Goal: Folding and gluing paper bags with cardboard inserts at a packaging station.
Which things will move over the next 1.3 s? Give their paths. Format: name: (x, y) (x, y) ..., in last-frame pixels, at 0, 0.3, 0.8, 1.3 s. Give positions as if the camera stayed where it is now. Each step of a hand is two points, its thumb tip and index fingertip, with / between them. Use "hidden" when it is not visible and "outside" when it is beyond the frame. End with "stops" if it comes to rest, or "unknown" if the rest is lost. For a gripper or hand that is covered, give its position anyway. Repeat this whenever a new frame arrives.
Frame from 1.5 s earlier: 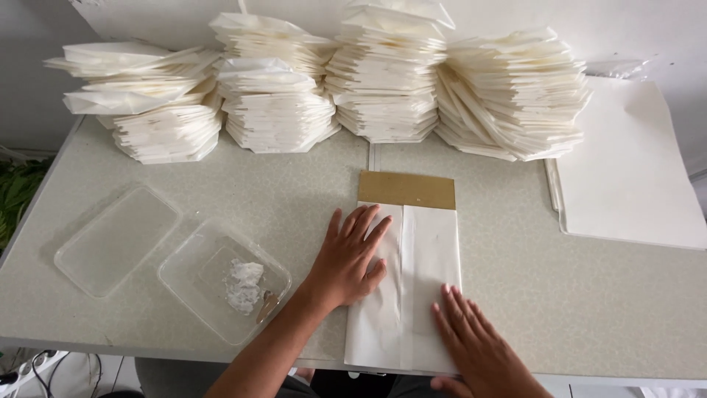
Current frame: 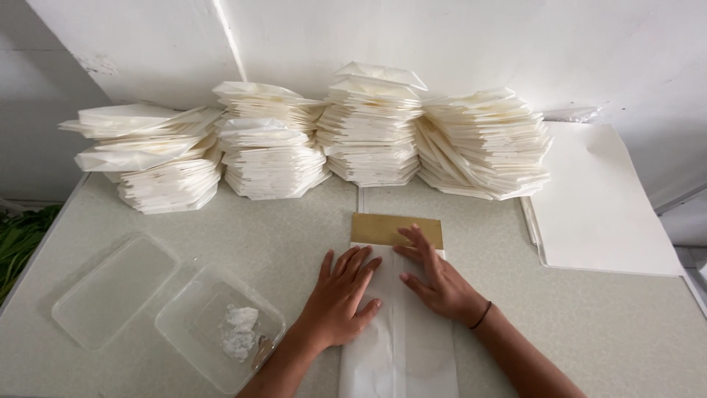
left hand: (379, 301)/(379, 262) (376, 296)/(368, 256) (371, 294)/(358, 251) (391, 363)/(396, 297)
right hand: (402, 276)/(414, 225) (407, 281)/(414, 230) (439, 385)/(451, 309) (436, 389)/(454, 340)

